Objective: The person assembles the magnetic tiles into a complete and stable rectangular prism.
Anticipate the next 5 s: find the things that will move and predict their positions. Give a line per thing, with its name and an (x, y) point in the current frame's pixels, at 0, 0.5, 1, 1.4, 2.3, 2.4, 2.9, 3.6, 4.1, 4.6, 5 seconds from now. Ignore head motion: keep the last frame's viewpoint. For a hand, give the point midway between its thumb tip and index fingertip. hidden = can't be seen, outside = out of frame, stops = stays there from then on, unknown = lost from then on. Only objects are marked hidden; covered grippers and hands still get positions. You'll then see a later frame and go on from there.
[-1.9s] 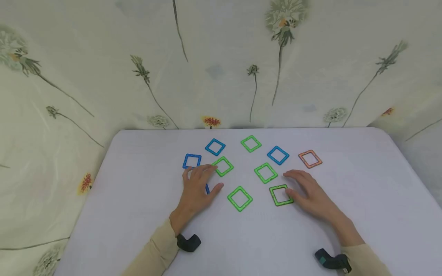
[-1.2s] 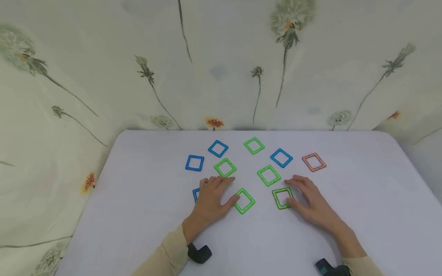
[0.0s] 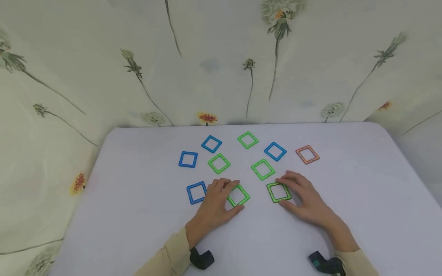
dark green square magnetic tile: (279, 192) (278, 192) (276, 193) (271, 193) (266, 195) (264, 194) stops
right hand: (284, 190) (284, 191) (282, 191) (277, 192) (270, 193) stops

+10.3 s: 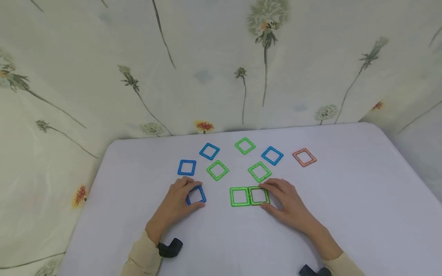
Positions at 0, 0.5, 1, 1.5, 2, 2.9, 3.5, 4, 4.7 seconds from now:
green square magnetic tile: (240, 196) (240, 196) (240, 196) (240, 196) (240, 196) (237, 192) (234, 189) stops
dark green square magnetic tile: (259, 195) (259, 195) (259, 194) (258, 194) (258, 193) (255, 192) (253, 189) stops
blue square magnetic tile: (195, 195) (197, 191) (205, 191) (210, 189) (214, 188) (220, 186) stops
left hand: (212, 192) (214, 189) (218, 190) (221, 188) (224, 187) (230, 186) stops
right hand: (267, 194) (267, 194) (267, 194) (267, 193) (266, 193) (264, 191) (262, 189) stops

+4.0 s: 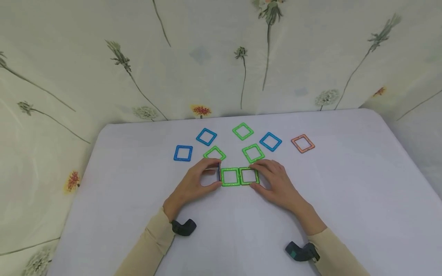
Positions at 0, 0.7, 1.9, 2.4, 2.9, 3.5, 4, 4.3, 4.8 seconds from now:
left hand: (230, 171) (229, 173) (229, 181) stops
right hand: (258, 175) (257, 175) (259, 176) (259, 175) (260, 170) (248, 167) (239, 164) (235, 162) (231, 160)

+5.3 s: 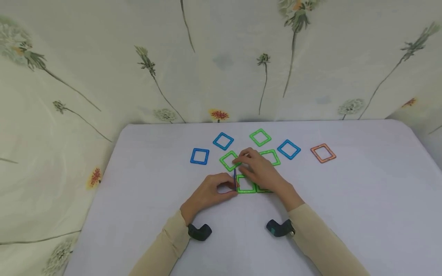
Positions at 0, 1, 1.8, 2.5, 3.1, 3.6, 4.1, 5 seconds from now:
green square magnetic tile: (231, 160) (232, 163) (240, 161) (245, 161) (245, 162) (245, 164) (245, 166) (245, 168)
right hand: (244, 165) (245, 167) (249, 159) (252, 158) (253, 160) (253, 161) stops

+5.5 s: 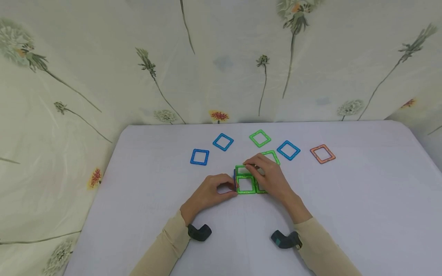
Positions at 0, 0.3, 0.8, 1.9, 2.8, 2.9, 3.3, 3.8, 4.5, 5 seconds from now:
right hand: (253, 166) (253, 167) (253, 167) (257, 166) (285, 154) (286, 154) (283, 157) (279, 161) (278, 164) (277, 166)

